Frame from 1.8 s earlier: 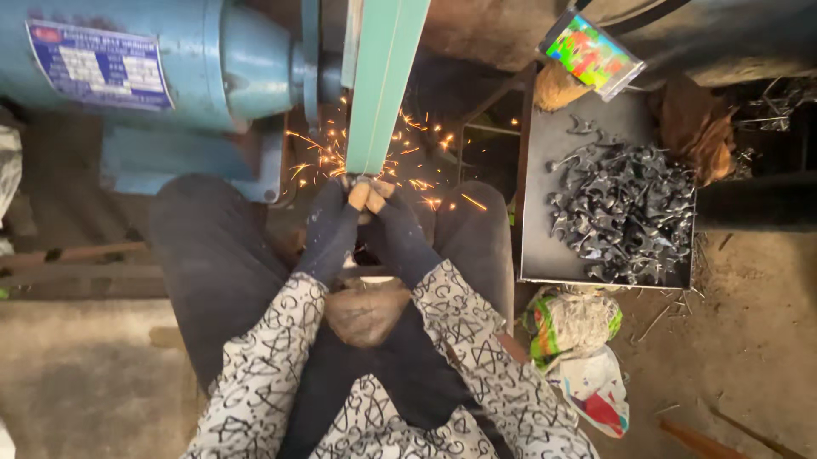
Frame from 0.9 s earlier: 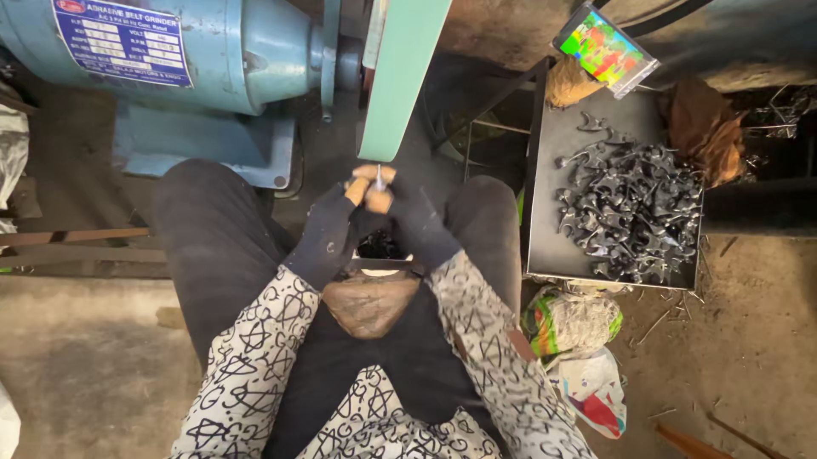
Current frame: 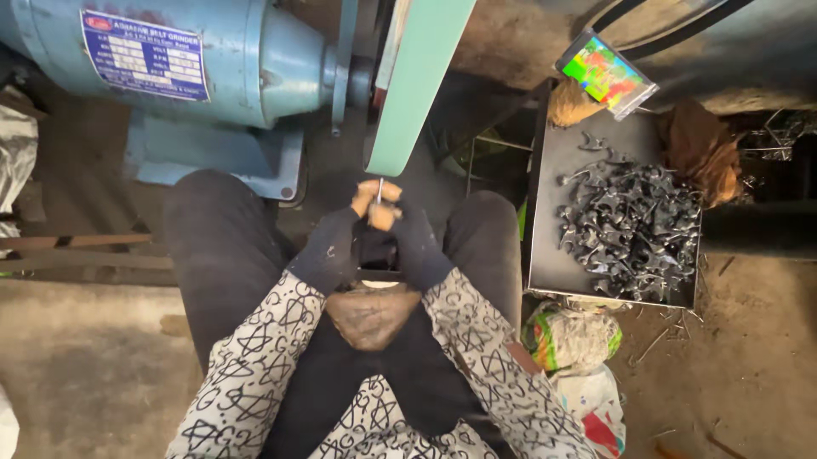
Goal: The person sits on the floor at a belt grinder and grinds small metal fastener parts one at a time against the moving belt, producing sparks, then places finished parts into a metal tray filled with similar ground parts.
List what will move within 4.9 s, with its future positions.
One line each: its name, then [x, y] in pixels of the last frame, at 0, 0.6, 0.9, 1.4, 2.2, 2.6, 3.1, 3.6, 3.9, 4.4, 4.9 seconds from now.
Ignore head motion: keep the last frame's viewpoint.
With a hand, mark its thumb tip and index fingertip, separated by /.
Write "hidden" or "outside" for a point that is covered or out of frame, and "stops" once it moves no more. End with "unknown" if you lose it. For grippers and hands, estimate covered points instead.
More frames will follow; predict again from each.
small forked metal part: [576, 175] [576, 175] [576, 175] [518, 176] [406, 178] [394, 183] [359, 175] [380, 202] [394, 182] [381, 180] [363, 179]
left hand: [371, 183]/[394, 187] [373, 188]/[371, 185] [390, 197]/[389, 196] [418, 216]/[416, 206] [405, 188]/[401, 189] [392, 191]/[391, 189] [351, 172]/[349, 169] [375, 199]/[373, 196] [396, 186]/[406, 194] [379, 183]/[385, 188] [357, 187]/[358, 182]
right hand: [373, 215]/[367, 190] [383, 197]/[381, 184] [411, 201]/[411, 185] [517, 161]/[503, 159] [413, 171]/[414, 159] [405, 185]/[403, 174] [361, 188]/[364, 180] [386, 219]/[386, 212] [400, 198]/[388, 195] [383, 199]/[372, 191] [366, 191]/[368, 185]

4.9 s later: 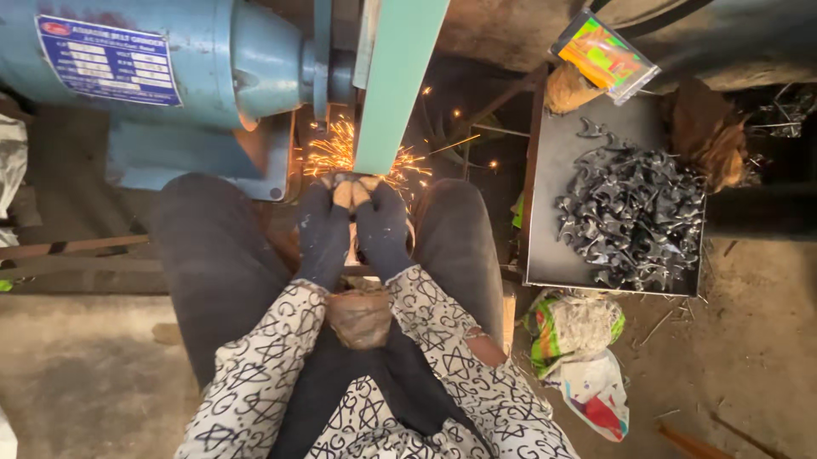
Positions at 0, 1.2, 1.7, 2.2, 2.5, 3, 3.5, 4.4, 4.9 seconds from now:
small forked metal part: [350, 177] [370, 188] [359, 184] hidden hidden hidden hidden hidden hidden
small forked metal part: [591, 129] [591, 129] [591, 129] [509, 156] [458, 172] [369, 201] [386, 174] [354, 176] [382, 182]
left hand: [344, 186]/[346, 180] [367, 181]/[390, 181] [365, 188]/[362, 191] [413, 237]/[406, 212] [416, 238]/[411, 220] [359, 210]/[358, 203] [391, 185]/[392, 188] [343, 182]/[349, 182] [384, 188]/[390, 190]
right hand: [355, 189]/[357, 182] [366, 211]/[360, 189] [372, 205]/[366, 187] [561, 134]/[570, 116] [579, 122]/[581, 122] [379, 211]/[377, 214] [399, 163]/[397, 150] [355, 185]/[355, 180] [390, 201]/[381, 201]

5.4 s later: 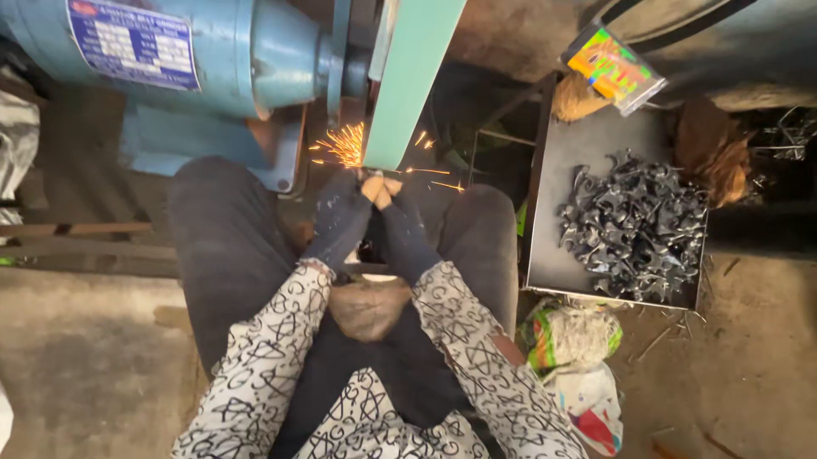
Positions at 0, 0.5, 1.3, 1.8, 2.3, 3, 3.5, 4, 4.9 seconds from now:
small forked metal part: [374, 175] [365, 173] [372, 177] [375, 210] [372, 174] hidden hidden hidden hidden
small forked metal part: hidden hidden hidden hidden hidden hidden [407, 192] [384, 178] [367, 169]
left hand: [378, 178]/[383, 181] [363, 182]/[361, 178] [362, 182]/[376, 178] [362, 197]/[382, 209] [369, 181]/[389, 187] [409, 228]/[398, 208] [393, 202]/[397, 197] [379, 188]/[384, 188] [355, 177]/[362, 171]
right hand: [380, 195]/[369, 186] [376, 187]/[378, 183] [374, 194]/[362, 171] [365, 227]/[366, 187] [378, 188]/[369, 182] [533, 163]/[555, 148] [433, 198]/[443, 183] [388, 192]/[375, 191] [372, 185]/[371, 177]

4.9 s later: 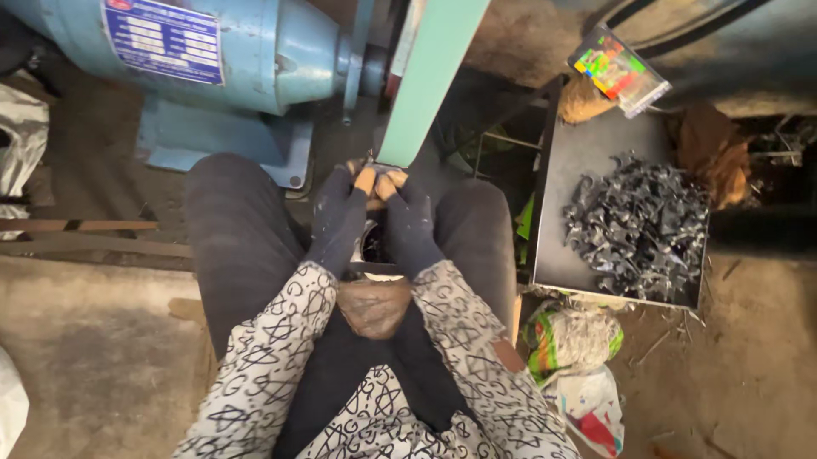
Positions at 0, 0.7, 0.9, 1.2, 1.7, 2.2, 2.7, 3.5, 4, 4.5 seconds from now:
small forked metal part: [380, 167] [386, 198] [391, 183] [403, 172] [393, 173] [382, 186] [392, 180] [389, 177] [386, 176] hidden
left hand: [370, 174]/[375, 169] [377, 186]/[379, 188] [399, 182]/[399, 189] [409, 176]/[411, 187] [391, 178]/[393, 179] [378, 191]/[376, 185] [376, 182]/[391, 175] [391, 158]/[414, 160] [382, 181]/[385, 180] [416, 226]/[402, 203]
right hand: [384, 183]/[383, 175] [392, 209]/[392, 196] [401, 199]/[392, 202] [408, 191]/[400, 187] [398, 184]/[394, 179] [388, 199]/[386, 183] [388, 193]/[377, 176] [385, 192]/[377, 177] [393, 197]/[391, 180] [565, 168]/[568, 144]

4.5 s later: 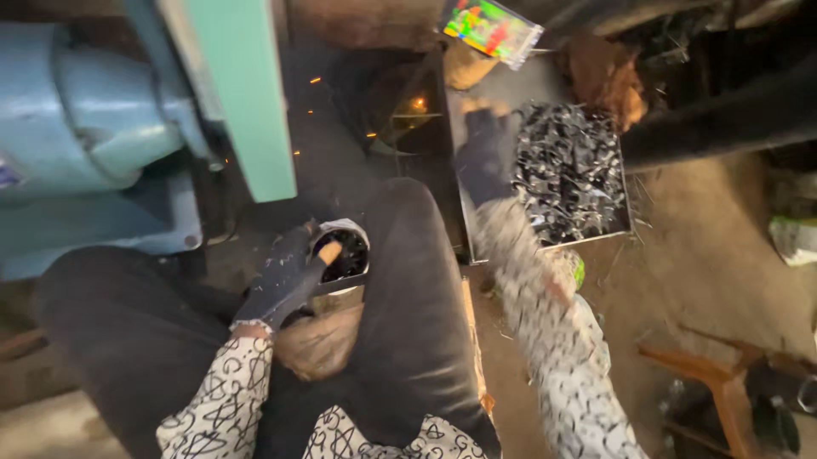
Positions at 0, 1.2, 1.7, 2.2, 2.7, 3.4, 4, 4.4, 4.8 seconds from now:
small forked metal part: hidden [300, 190] [261, 205] [263, 204] [296, 199] [288, 199] [279, 229] [285, 207] [288, 230]
left hand: [332, 245]/[312, 224] [307, 204]/[309, 204] [256, 218]/[261, 206] [249, 212]/[259, 205] [296, 208]/[311, 208] [285, 207]/[290, 205] [287, 234]/[279, 229] [265, 212]/[288, 199] [274, 223]/[293, 225]
right hand: [462, 139]/[456, 116] [310, 181]/[306, 168] [279, 216]/[273, 207] [266, 212]/[270, 204] [309, 215]/[302, 220] [291, 206]/[282, 203] [289, 246]/[278, 214] [282, 222]/[265, 208] [282, 262]/[274, 213]

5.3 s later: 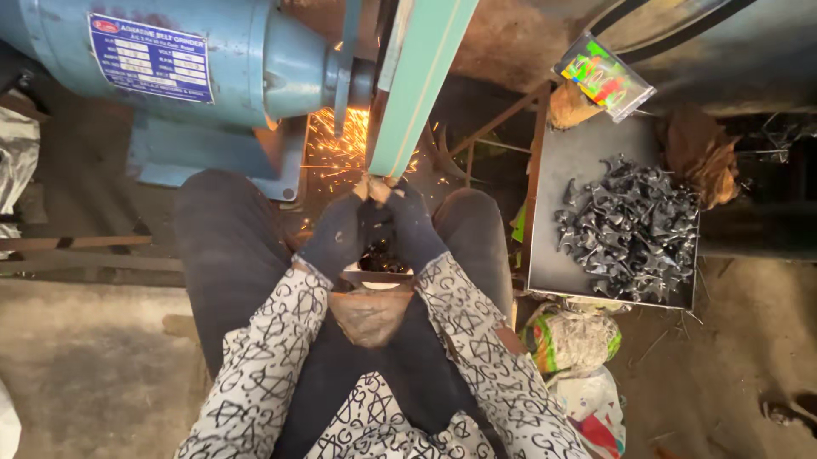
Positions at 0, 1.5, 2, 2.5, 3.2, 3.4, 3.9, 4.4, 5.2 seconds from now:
small forked metal part: hidden [390, 218] [426, 225] [422, 226] [406, 215] [405, 215] [396, 212] [393, 200] [392, 198]
left hand: [369, 181]/[389, 184] [388, 214]/[384, 199] [378, 205]/[376, 193] [375, 205]/[376, 196] [375, 207]/[379, 201] [376, 209]/[381, 203] [383, 211]/[384, 209] [386, 201]/[391, 209] [385, 202]/[394, 206]
right hand: [377, 187]/[375, 185] [390, 215]/[386, 215] [477, 289]/[459, 271] [465, 320]/[446, 315] [415, 221]/[402, 224] [414, 222]/[403, 217] [397, 212]/[386, 212] [393, 204]/[384, 206] [393, 204]/[384, 203]

